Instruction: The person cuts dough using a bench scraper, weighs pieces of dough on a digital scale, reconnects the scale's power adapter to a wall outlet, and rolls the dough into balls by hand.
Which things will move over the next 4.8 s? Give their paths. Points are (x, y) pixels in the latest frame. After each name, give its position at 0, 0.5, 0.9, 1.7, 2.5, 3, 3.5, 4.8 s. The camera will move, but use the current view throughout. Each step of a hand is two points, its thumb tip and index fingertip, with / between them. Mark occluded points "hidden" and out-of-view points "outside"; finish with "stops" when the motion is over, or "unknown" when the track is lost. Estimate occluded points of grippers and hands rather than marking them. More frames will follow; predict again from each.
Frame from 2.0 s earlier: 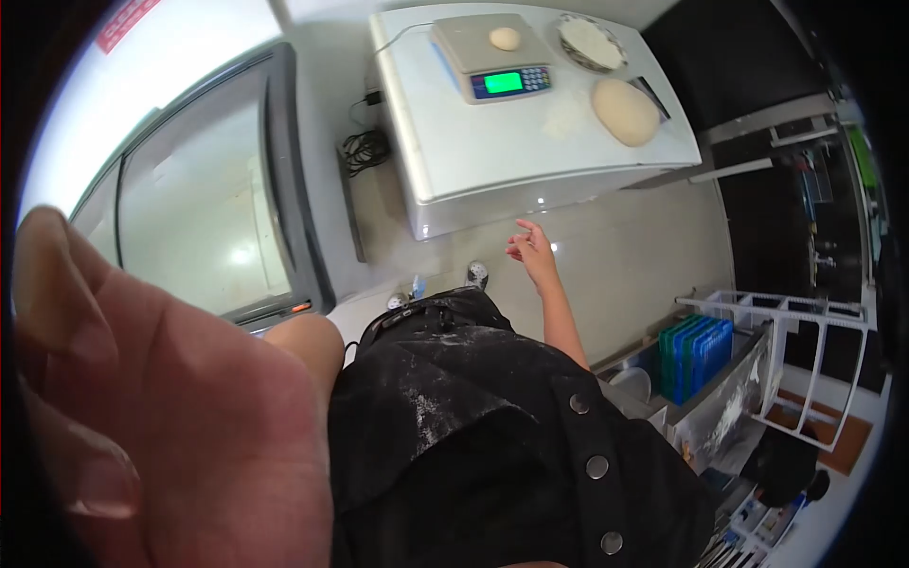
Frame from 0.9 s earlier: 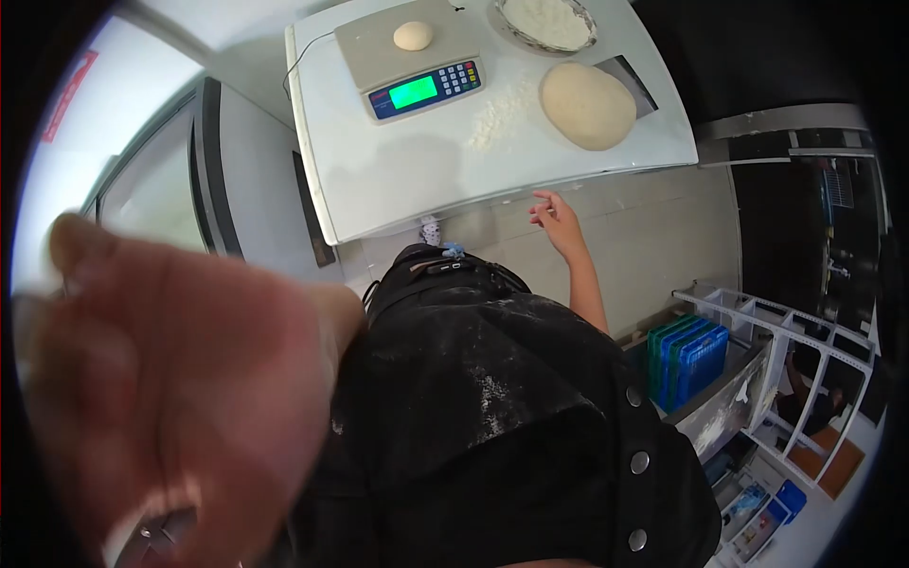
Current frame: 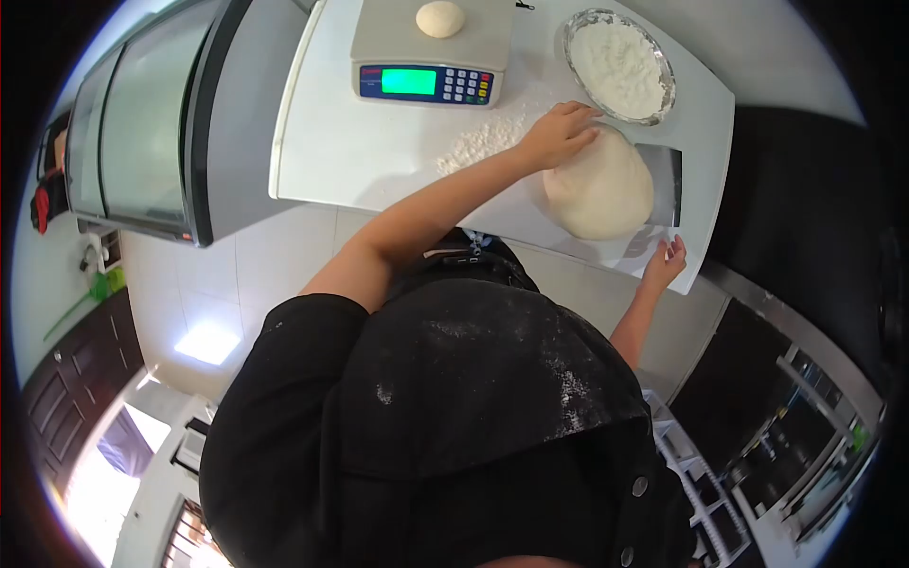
metal bench scraper: (660, 182) (665, 179) (668, 181) (663, 183) (718, 253) (653, 252) (632, 263) (531, 239)
small round dough ball: (440, 18) (440, 18) (440, 18) (440, 18) (440, 18) (440, 18) (434, 1) (302, 140)
left hand: (593, 132)/(602, 116) (594, 151)/(602, 136) (571, 129)/(576, 108) outside (541, 196)/(532, 172) (512, 126)/(513, 103) (435, 1)/outside (292, 113)/(298, 120)
right hand: (665, 238)/(675, 234) (654, 191)/(675, 186) (658, 191)/(666, 192) (658, 189)/(664, 195) (708, 247)/(718, 244) (643, 253)/(661, 249) (624, 266)/(643, 266) (547, 243)/(573, 243)

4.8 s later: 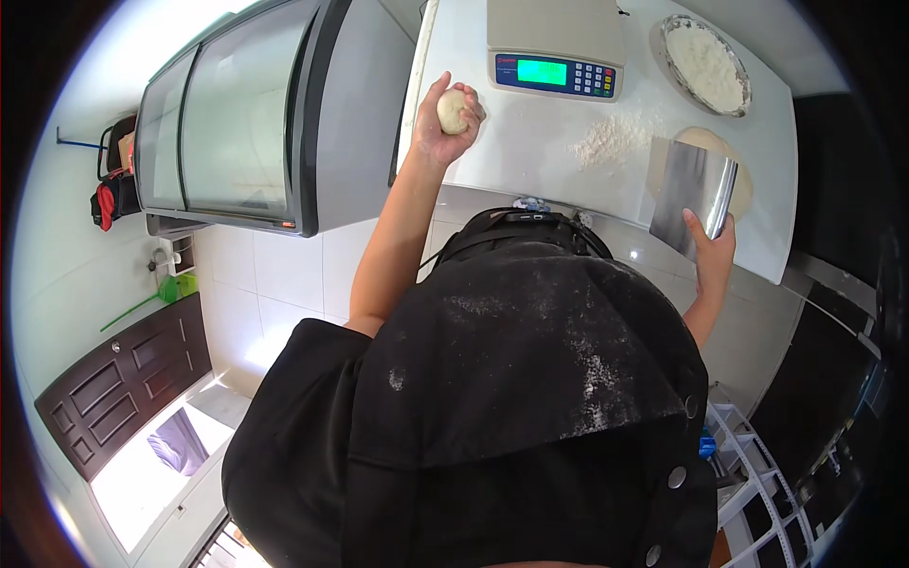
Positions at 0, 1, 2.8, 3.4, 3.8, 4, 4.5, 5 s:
metal bench scraper: (693, 195) (672, 190) (634, 108) (620, 132) (619, 133) (640, 138) (651, 140) (638, 133)
small round dough ball: (453, 111) (481, 124) (445, 142) (452, 136) (451, 137) (455, 135) (461, 135) (449, 140)
left hand: (453, 79)/(459, 86) (483, 96)/(486, 100) (442, 116)/(446, 120) (452, 109)/(458, 112) (450, 112)/(457, 114) (455, 109)/(461, 111) (463, 110)/(470, 113) (449, 114)/(455, 115)
right hand: (689, 212)/(705, 215) (660, 209)/(680, 208) (643, 149)/(647, 128) (636, 170)/(638, 147) (642, 172)/(644, 149) (645, 174)/(650, 155) (646, 165)/(660, 156) (627, 156)/(642, 147)

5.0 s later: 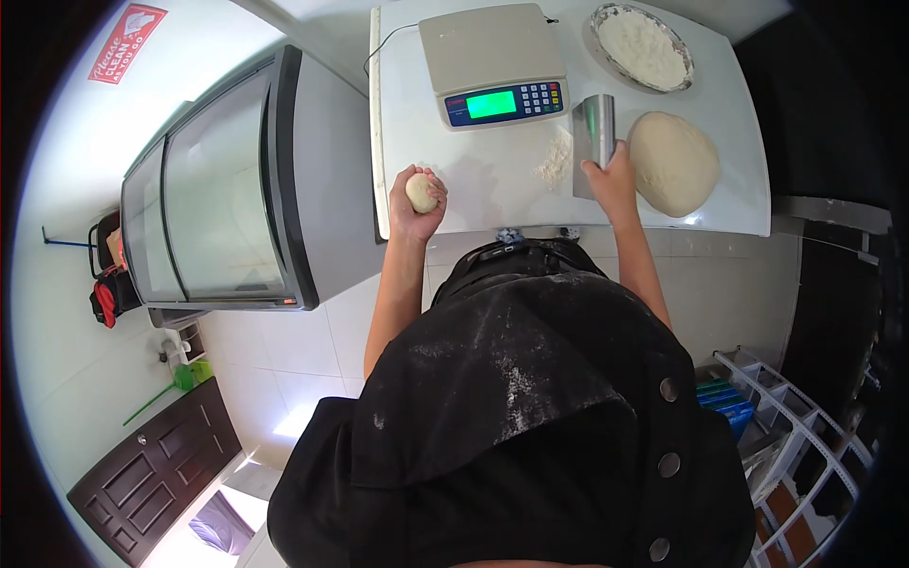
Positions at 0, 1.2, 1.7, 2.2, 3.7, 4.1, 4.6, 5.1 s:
metal bench scraper: (594, 139) (752, 209) (757, 218) (746, 193) (694, 180) (684, 168) (663, 155) (650, 135)
small round dough ball: (420, 193) (683, 145) (716, 144) (543, 143) (481, 37) stops
left hand: (414, 170)/(420, 169) (716, 154)/(711, 145) (739, 132)/(733, 130) (559, 118)/(556, 114) (620, 159)/(624, 159) (632, 157)/(639, 164) (630, 152)/(637, 161) (626, 151)/(632, 160)
right hand: (588, 164)/(601, 151) (758, 224)/(753, 211) (767, 230)/(759, 221) (756, 202)/(747, 197) (694, 188)/(704, 189) (684, 182)/(698, 183) (660, 179)/(677, 173) (648, 163)/(664, 155)

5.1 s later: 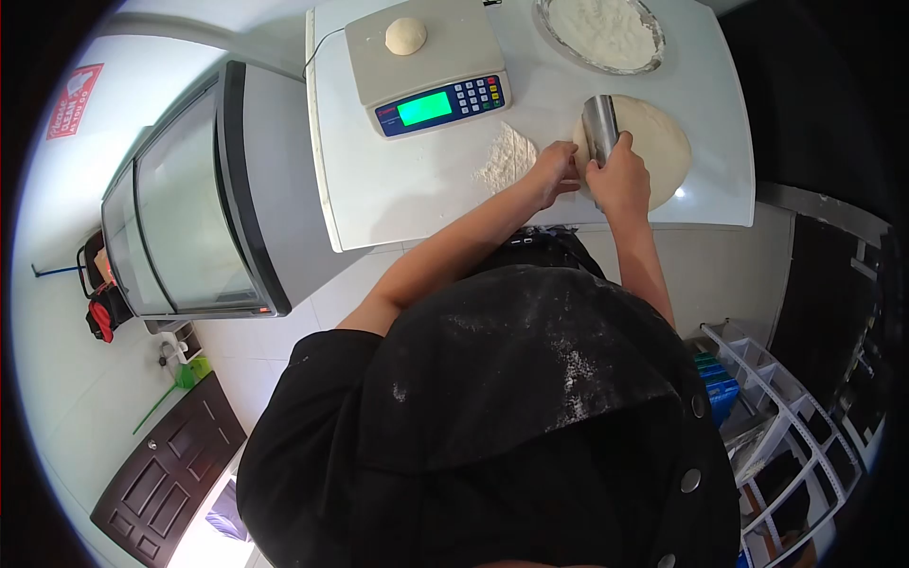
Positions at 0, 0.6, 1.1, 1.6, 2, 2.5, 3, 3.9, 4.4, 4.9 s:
metal bench scraper: (601, 131) (582, 111) (638, 159) (675, 217) (684, 224) (679, 227) (681, 233) (685, 244) (683, 230) (728, 214)
small round dough ball: (405, 35) (405, 35) (405, 35) (405, 35) (405, 35) (405, 35) (405, 35) (405, 35) (418, 32) (604, 57)
oblong piece of dough: hidden (572, 127) (571, 137) (580, 155) (576, 168) (342, 35) (356, 55) (303, 54) (394, 29) (609, 81)
left hand: (575, 147)/(586, 155) (573, 144)/(582, 149) (577, 145)/(565, 116) (575, 165)/(567, 139) (583, 181)/(582, 148) (352, 15)/(335, 19) (308, 16)/(332, 24) (302, 27)/(316, 33) (429, 36)/(397, 31) (622, 40)/(593, 38)
right hand: (598, 164)/(619, 153) (580, 142)/(597, 131) (630, 174)/(655, 168) (668, 226)/(686, 222) (677, 235)/(693, 229) (671, 240)/(687, 232) unknown

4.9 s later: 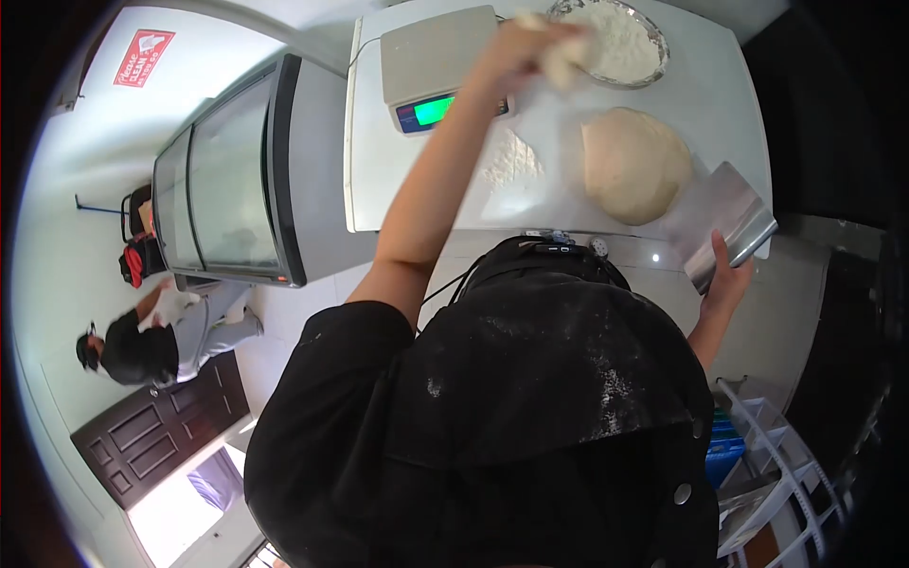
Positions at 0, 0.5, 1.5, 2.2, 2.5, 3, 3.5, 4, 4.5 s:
metal bench scraper: (726, 224) (783, 297) (743, 196) stops
small round dough ball: (565, 51) (741, 165) (731, 176) (731, 176) (731, 176) (731, 176) (731, 176) (731, 176) hidden
oblong piece of dough: (554, 65) (664, 131) (782, 258) (821, 323) (829, 324) (805, 251) (802, 249) (765, 240) (787, 239)
left hand: (581, 33)/(564, 38) (731, 187)/(724, 168) (788, 256)/(788, 245) (804, 328)/(815, 313) (812, 322)/(817, 311) (795, 204)/(780, 212) (783, 199)/(775, 204) (754, 213)/(743, 225) (783, 220)/(770, 223)
right hand: (720, 230)/(730, 232) (784, 305)/(785, 307) (806, 176)/(799, 169) (824, 207)/(821, 200) (834, 217)/(830, 210) (809, 232)/(788, 230) (811, 214)/(792, 231) (764, 233)/(749, 222) (773, 227)/(762, 217)

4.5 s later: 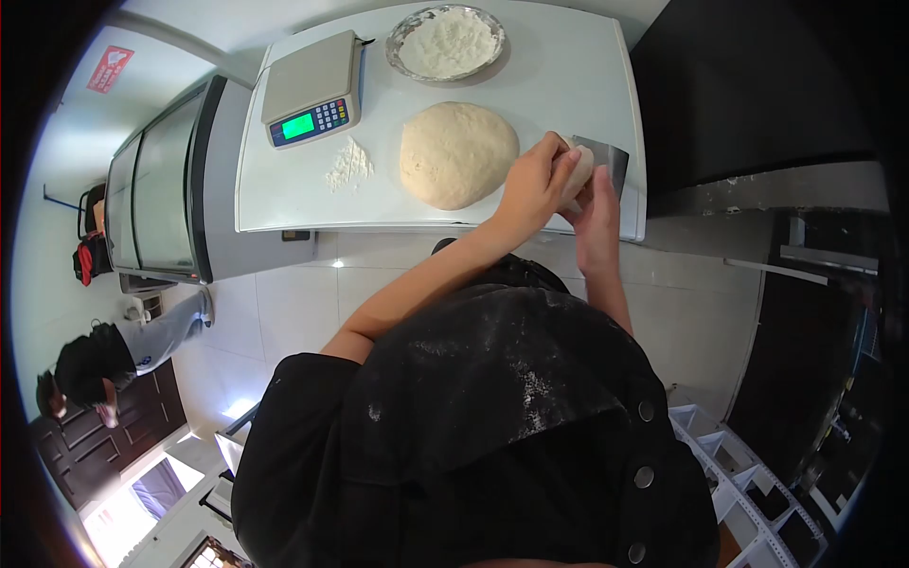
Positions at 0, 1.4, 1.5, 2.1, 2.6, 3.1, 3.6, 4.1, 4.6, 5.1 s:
small round dough ball: hidden (552, 150) (549, 148) (568, 171) (437, 172) (291, 194) (235, 203) (242, 164) stops
oblong piece of dough: (577, 176) (447, 155) (442, 160) (378, 165) (376, 178) (312, 195) (255, 209) (262, 168) stops
left hand: (577, 161)/(568, 170) (441, 151)/(447, 156) (434, 156)/(440, 159) (373, 158)/(384, 147) (354, 169)/(356, 143) (298, 168)/(317, 166) (232, 191)/(241, 180) (245, 145)/(261, 130) stops
right hand: (577, 175)/(568, 171) (558, 148)/(566, 130) (551, 152)/(561, 132) (581, 165)/(590, 160) (399, 151)/(375, 142) (301, 168)/(306, 169) (350, 113)/(363, 101) (346, 113)/(359, 101) (344, 115)/(355, 103) (357, 119)/(365, 100)

